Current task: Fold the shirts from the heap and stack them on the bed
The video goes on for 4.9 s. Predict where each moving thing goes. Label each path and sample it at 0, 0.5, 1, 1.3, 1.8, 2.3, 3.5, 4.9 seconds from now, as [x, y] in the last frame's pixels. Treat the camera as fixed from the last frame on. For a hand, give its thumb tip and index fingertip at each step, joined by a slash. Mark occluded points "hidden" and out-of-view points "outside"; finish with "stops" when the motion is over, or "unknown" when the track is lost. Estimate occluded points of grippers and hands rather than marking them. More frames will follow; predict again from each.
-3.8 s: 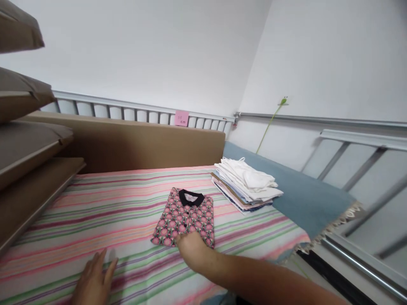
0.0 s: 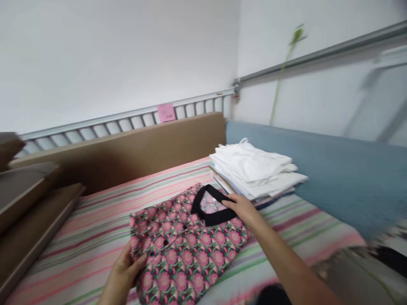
pink floral shirt with black collar: [186, 243] [176, 259] [176, 262] [178, 265] [170, 270] [176, 265] [178, 269] [175, 268]
right hand: [220, 204]/[219, 204] [206, 220]/[203, 214] [198, 215]/[192, 214] [198, 215]/[193, 214] [212, 217]/[209, 215] [211, 216]/[210, 220] [202, 228]/[197, 224] [206, 217]/[203, 224]

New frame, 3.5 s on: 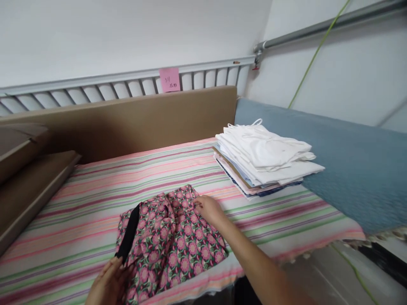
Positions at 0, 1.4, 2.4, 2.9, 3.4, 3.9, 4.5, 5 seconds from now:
pink floral shirt with black collar: [170, 241] [168, 241] [169, 243] [168, 243] [169, 241] [163, 246] [171, 241] [172, 242]
left hand: [125, 258]/[121, 259] [158, 238]/[158, 223] [143, 238]/[143, 222] [140, 236]/[140, 222] [139, 236]/[140, 223] [189, 260]/[187, 238] [179, 187]/[175, 194] [183, 195]/[177, 197]
right hand: [198, 206]/[193, 202] [204, 197]/[199, 202] [218, 257]/[220, 258] [210, 258]/[215, 263] [212, 262]/[219, 270] [214, 252]/[222, 260] [217, 264]/[215, 263] [214, 266]/[209, 264]

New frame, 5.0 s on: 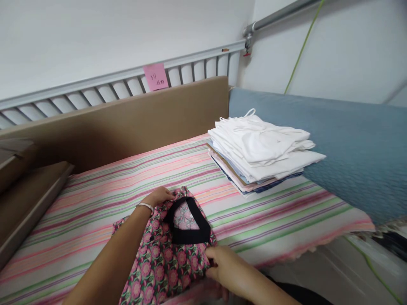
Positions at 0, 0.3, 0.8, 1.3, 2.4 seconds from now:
left hand: [175, 199]/[170, 202] [172, 190]/[169, 193] [178, 191]/[177, 190] unknown
right hand: [209, 275]/[204, 273] [208, 269]/[211, 277] [207, 243]/[211, 250] [206, 262]/[214, 273] [209, 236]/[213, 241]

